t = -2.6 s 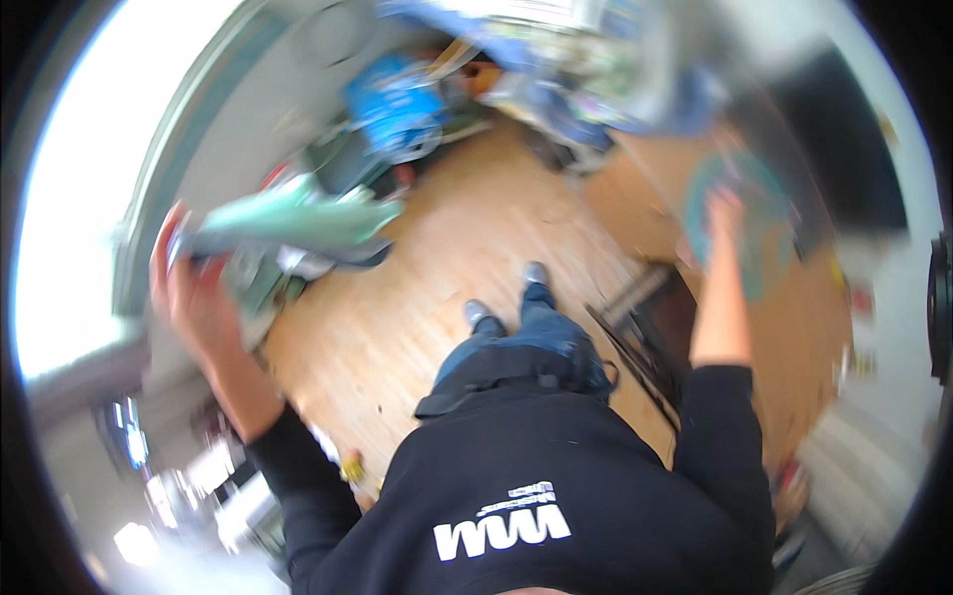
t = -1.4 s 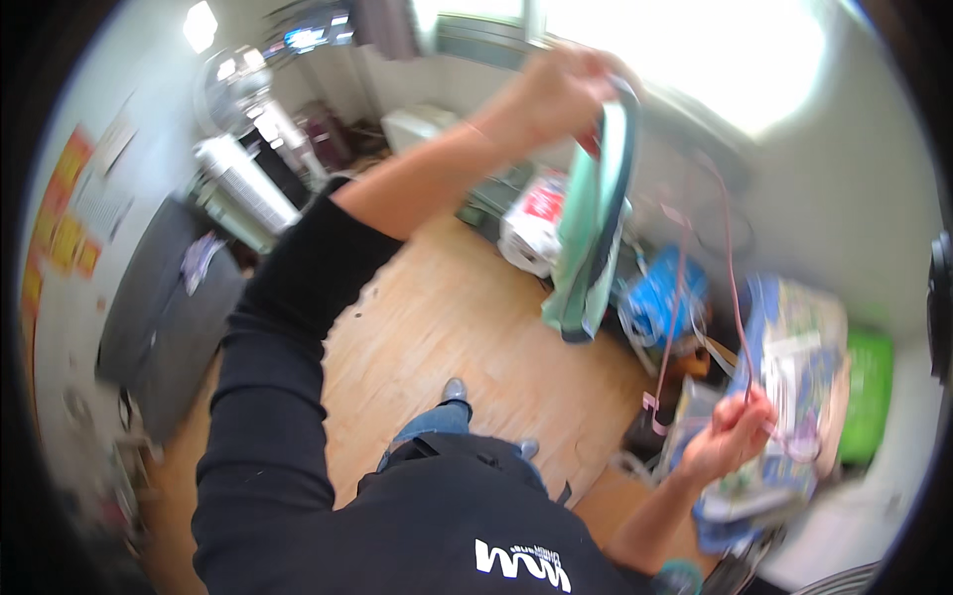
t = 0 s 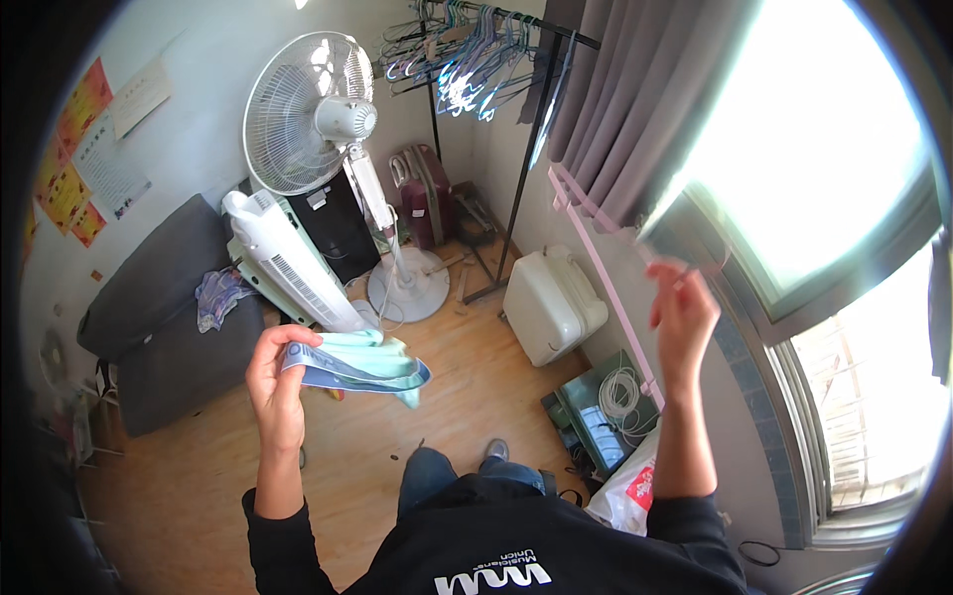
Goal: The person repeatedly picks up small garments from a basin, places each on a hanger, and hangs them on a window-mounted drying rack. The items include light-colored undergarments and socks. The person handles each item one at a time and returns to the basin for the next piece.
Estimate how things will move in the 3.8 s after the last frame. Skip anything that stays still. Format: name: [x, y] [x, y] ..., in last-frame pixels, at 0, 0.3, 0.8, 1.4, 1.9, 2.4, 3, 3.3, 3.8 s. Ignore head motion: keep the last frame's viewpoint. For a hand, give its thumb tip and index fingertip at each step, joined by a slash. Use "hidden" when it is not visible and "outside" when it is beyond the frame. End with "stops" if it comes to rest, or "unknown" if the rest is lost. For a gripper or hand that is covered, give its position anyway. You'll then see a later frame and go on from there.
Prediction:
mint green underwear: [362, 364] [347, 266] [356, 179] [335, 167] [352, 159] [336, 165] [381, 108] [442, 105] [618, 346]
pink wire hanger: [618, 275] [619, 144] [614, 158] [558, 101] stops
wooden clip hanger: hidden [449, 37] [449, 37] [472, 37] [466, 26] [447, 43] [502, 163] [559, 223] [639, 373]
left hand: [298, 367]/[308, 341] [308, 262]/[318, 240] [336, 186]/[346, 173] [336, 165]/[343, 154] [344, 167]/[352, 154] [336, 160]/[344, 147] [385, 104]/[405, 86] [459, 80]/[466, 73] [642, 318]/[658, 316]
right hand: [667, 269]/[656, 280] [640, 97]/[639, 101] [622, 95]/[635, 100] [441, 43]/[477, 49] [449, 25]/[462, 29] [437, 48]/[445, 48] [467, 245]/[466, 233] [515, 325]/[513, 315] [667, 540]/[700, 486]

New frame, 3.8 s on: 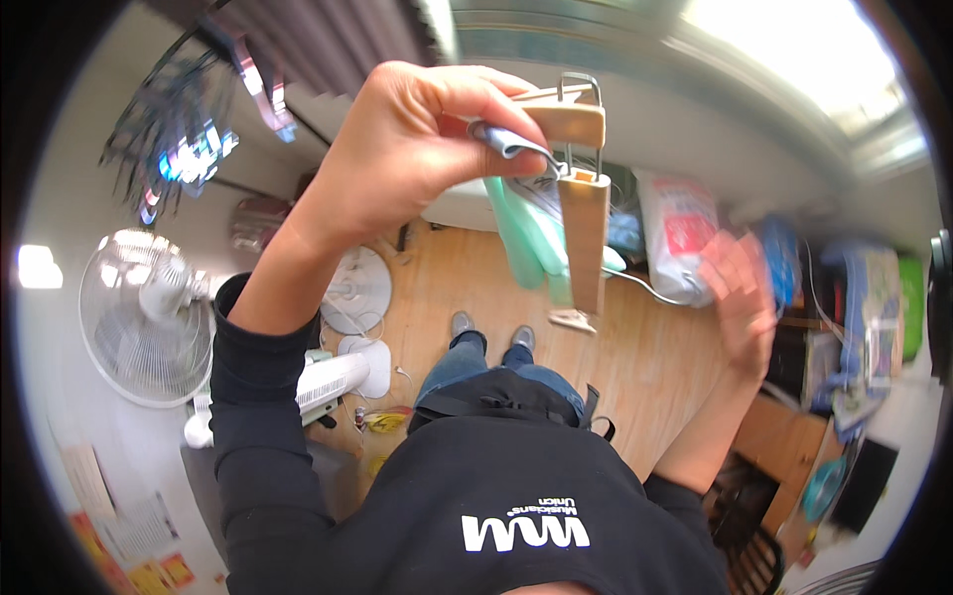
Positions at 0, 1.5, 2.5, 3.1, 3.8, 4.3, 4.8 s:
mint green underwear: [529, 223] [627, 236] [493, 185] [464, 166] [545, 203] [649, 287] [627, 284]
wooden clip hanger: [584, 223] [679, 180] [523, 44] [498, 52] [515, 138] [611, 276] [634, 251]
left hand: [521, 164]/[537, 144] [645, 183]/[650, 147] [304, 87]/[320, 78] [307, 77]/[321, 74] [377, 175]/[377, 158] [656, 230]/[666, 209] [648, 235]/[656, 216]
right hand: [763, 330]/[742, 235] [709, 304]/[732, 247] [669, 243]/[660, 225] [621, 240]/[633, 211] [689, 171]/[699, 183] [690, 249]/[710, 249] [693, 271]/[698, 254]

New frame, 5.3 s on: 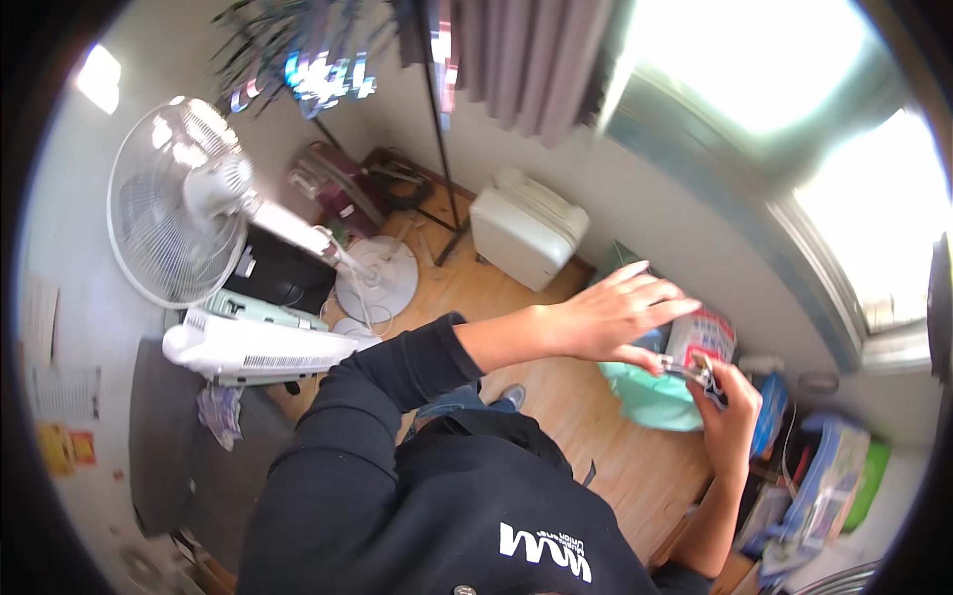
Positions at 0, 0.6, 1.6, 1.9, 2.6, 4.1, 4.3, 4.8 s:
mint green underwear: [655, 396] [417, 300] [555, 223] [750, 221] [905, 417] hidden hidden hidden
pink wire hanger: [444, 62] [444, 62] [650, 130] [808, 485] [875, 505] hidden hidden hidden
wooden clip hanger: [685, 366] [419, 312] [564, 218] [789, 145] hidden hidden hidden hidden
left hand: [667, 360]/[685, 311] [436, 312]/[441, 309] [520, 222]/[548, 221] [854, 105]/[863, 99] unknown
right hand: [693, 387]/[705, 361] [525, 244]/[537, 190] [685, 288]/[672, 270] outside/[694, 530] [744, 570]/[764, 535] outside outside unknown

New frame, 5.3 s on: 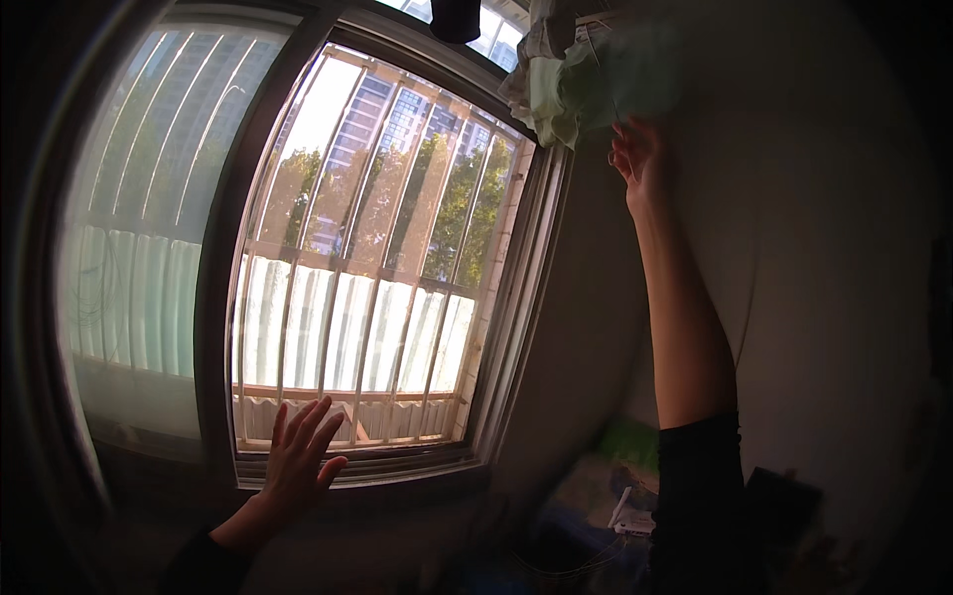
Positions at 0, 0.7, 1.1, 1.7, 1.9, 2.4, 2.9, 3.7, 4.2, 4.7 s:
pink wire hanger: [610, 82] outside outside outside outside [805, 550] [747, 587] [763, 541] stops
light blue underwear: hidden hidden [760, 559] [760, 576] [759, 581] [765, 523] [739, 523] [704, 568] [689, 565] [676, 558]
left hand: [344, 462]/[339, 418] outside outside outside/[743, 590] outside [742, 528]/[743, 526] [697, 547]/[696, 547] [656, 565]/[653, 570] [632, 572]/[622, 575] outside/[601, 577]
right hand: [650, 119]/[626, 120] outside outside [837, 583]/[828, 586] [840, 576]/[832, 578] [811, 549]/[804, 550] [762, 587]/[755, 589] [700, 572]/[691, 575] [684, 548]/[676, 550] [688, 520]/[678, 519]

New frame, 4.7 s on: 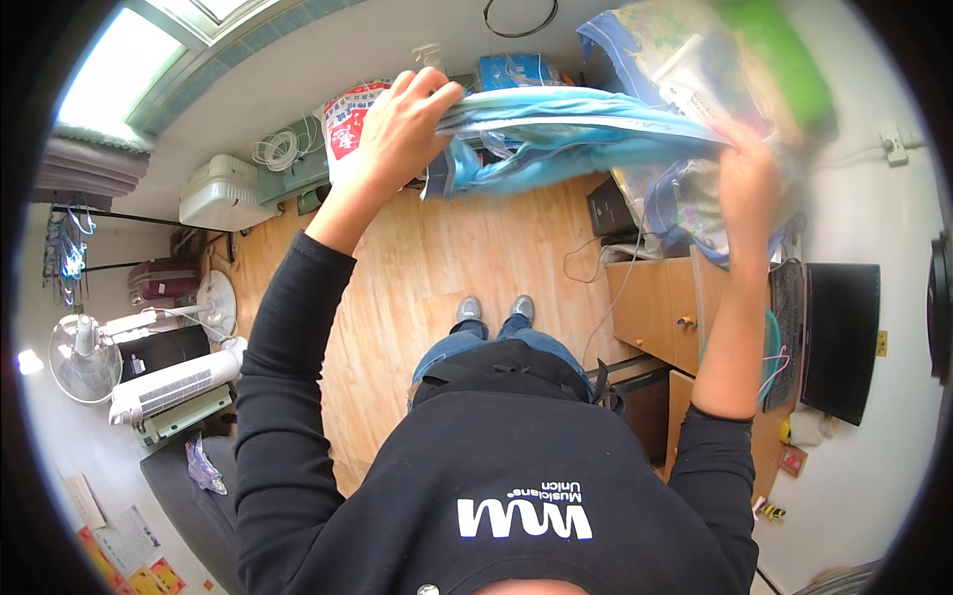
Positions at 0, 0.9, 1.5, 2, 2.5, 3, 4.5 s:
light blue underwear: [573, 137] [505, 270] [257, 304] [117, 427] [107, 426] [91, 429] [94, 384]
left hand: [452, 125]/[460, 93] [389, 307]/[394, 274] [282, 358]/[254, 350] [110, 426]/[112, 424] [101, 463]/[97, 451] [55, 407]/[56, 404] [120, 393]/[111, 387]
right hand: [727, 138]/[711, 116] [599, 224]/[597, 242] [472, 172]/[480, 151] [87, 209]/[109, 198] [63, 290]/[62, 289] [129, 364]/[123, 369] [116, 281]/[114, 284]

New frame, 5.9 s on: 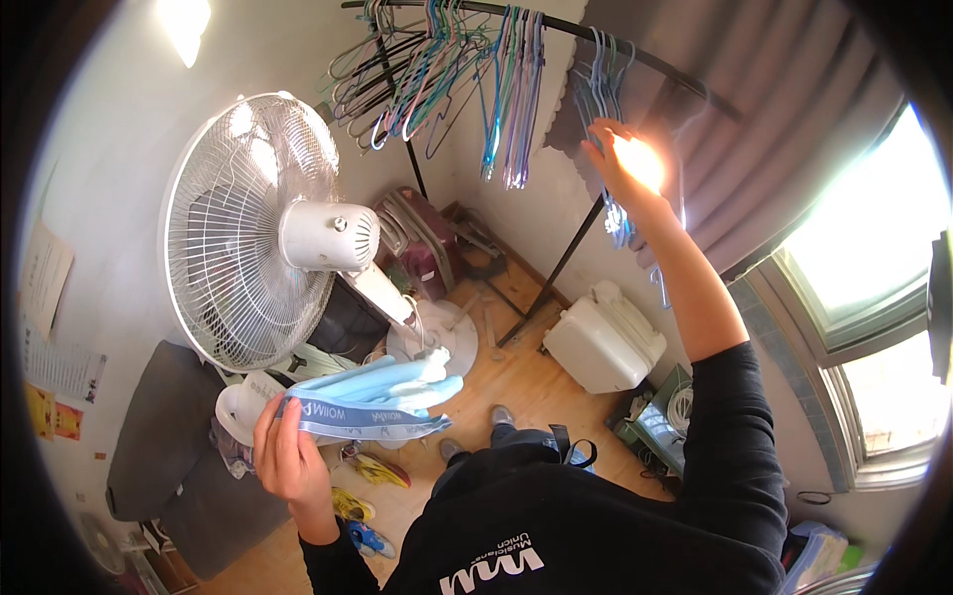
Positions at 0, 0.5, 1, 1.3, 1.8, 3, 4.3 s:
light blue underwear: [372, 399] [308, 423] [304, 398] [313, 333] [380, 280] [418, 317] [534, 387]
blue wire hanger: [603, 134] [583, 135] [602, 202] [664, 294] [620, 250] hidden [650, 360]
left hand: [288, 422]/[288, 398] [252, 431]/[250, 413] [237, 367]/[241, 355] [224, 218]/[233, 201] [277, 42]/[304, 1] [216, 48]/outside [395, 277]/[427, 238]
right hand: [594, 145]/[594, 133] [590, 119]/[587, 104] [634, 216]/[644, 169] [716, 349]/[742, 298] [908, 363]/[873, 388] unknown

